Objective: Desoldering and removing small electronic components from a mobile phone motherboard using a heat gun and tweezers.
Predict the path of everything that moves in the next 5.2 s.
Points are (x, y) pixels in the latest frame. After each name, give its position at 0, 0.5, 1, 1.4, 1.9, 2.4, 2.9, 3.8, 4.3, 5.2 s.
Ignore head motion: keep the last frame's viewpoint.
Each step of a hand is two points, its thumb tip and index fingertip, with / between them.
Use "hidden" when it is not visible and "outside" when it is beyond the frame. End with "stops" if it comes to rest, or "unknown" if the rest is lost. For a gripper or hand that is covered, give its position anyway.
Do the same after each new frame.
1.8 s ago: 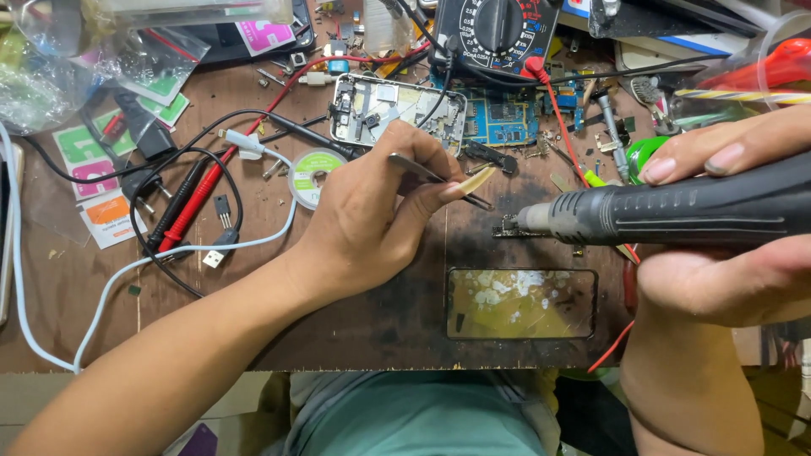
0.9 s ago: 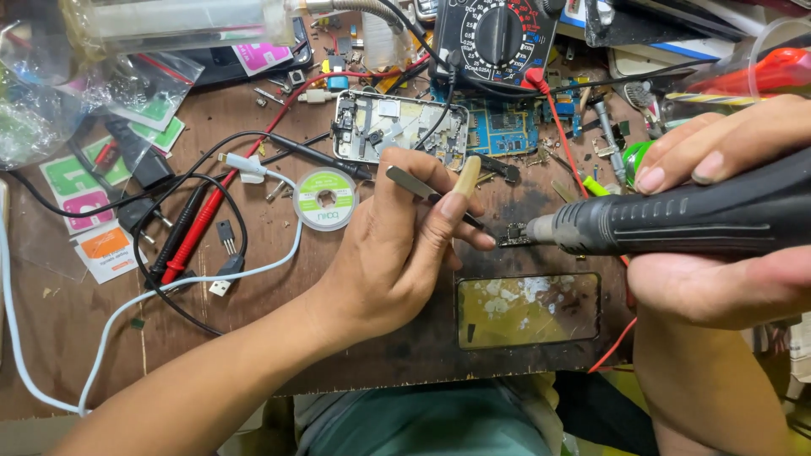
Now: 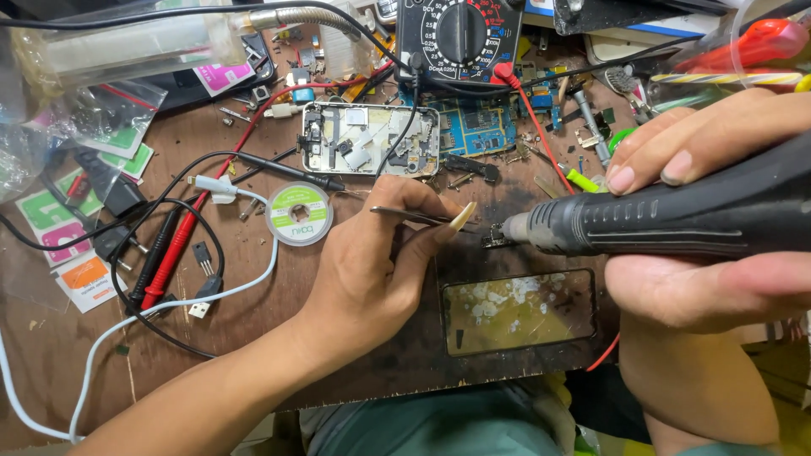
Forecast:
black heat gun: (669, 219) (656, 223) (654, 225) (653, 227) (660, 229) (654, 238) (655, 235) (660, 238) (667, 224) (665, 228)
metal tweezers: (427, 219) (421, 206) (417, 202) (424, 256) hidden hidden hidden hidden (451, 271) (452, 270)
left hand: (443, 229)/(439, 211) (439, 215)/(408, 197) (432, 211)/(406, 196) (451, 249)/(435, 232) (460, 278)/(451, 279) (456, 270)/(454, 276) (458, 265)/(453, 270) (456, 257)/(459, 261) stops
right hand: (805, 286)/(684, 172) (790, 289)/(679, 176) (786, 297)/(678, 177) (785, 301)/(681, 183) (794, 292)/(680, 177) (790, 328)/(668, 188) (789, 309)/(676, 187) (803, 323)/(682, 185) outside/(704, 179) (800, 298)/(688, 177)

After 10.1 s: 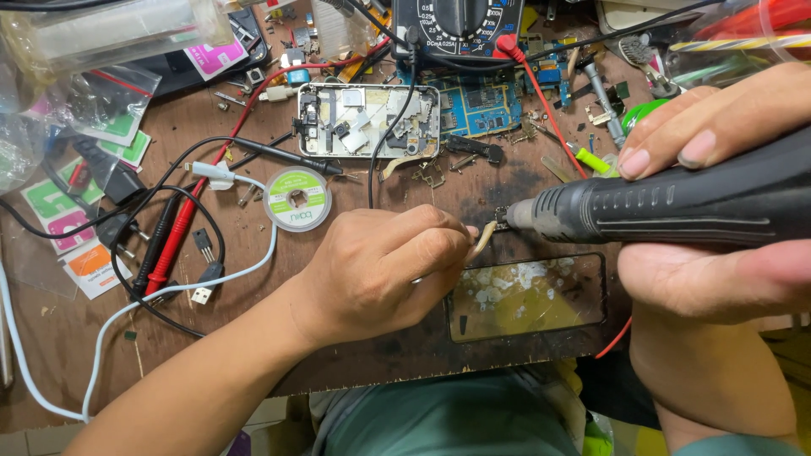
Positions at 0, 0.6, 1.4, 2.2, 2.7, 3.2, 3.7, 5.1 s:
black heat gun: (672, 206) (674, 207) (673, 207) (673, 207) (674, 207) (674, 207) (674, 209) (763, 194)
metal tweezers: (451, 256) (451, 256) (451, 255) (451, 256) (454, 255) (454, 254) (454, 254) (437, 242)
left hand: (465, 243)/(460, 249) (462, 242)/(461, 249) (465, 241)/(459, 249) (465, 244)/(462, 247) (469, 241)/(465, 244) (470, 241)/(463, 243) (470, 241)/(463, 243) (469, 236)/(451, 229)
right hand: outside/(703, 152) outside/(703, 147) outside/(699, 150) outside/(703, 151) outside/(705, 147) outside/(703, 151) outside/(705, 153) outside

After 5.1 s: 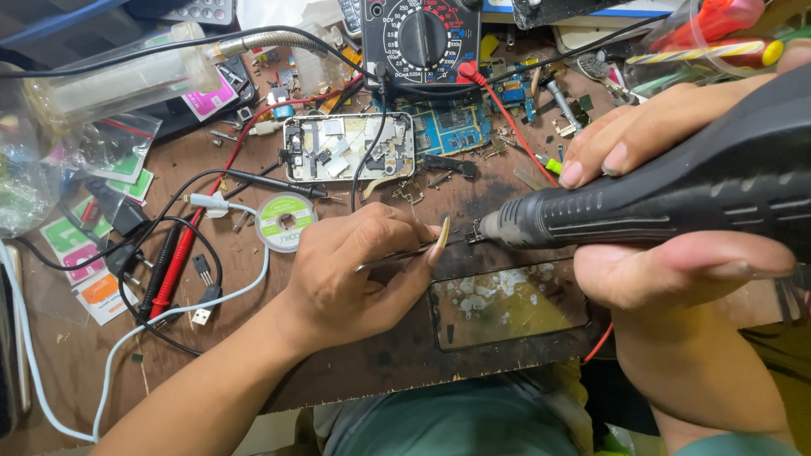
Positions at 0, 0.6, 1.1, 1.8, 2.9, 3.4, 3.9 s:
black heat gun: (665, 194) (692, 197) (741, 185) (723, 179) (676, 185) (680, 182) (669, 187)
metal tweezers: (408, 255) (415, 255) (409, 253) (410, 253) (410, 236) stops
right hand: (746, 272)/(698, 74) (753, 281)/(707, 90) (776, 265)/(682, 111) outside/(657, 137) (793, 233)/(665, 141) (789, 230)/(667, 141) (777, 224)/(658, 149)

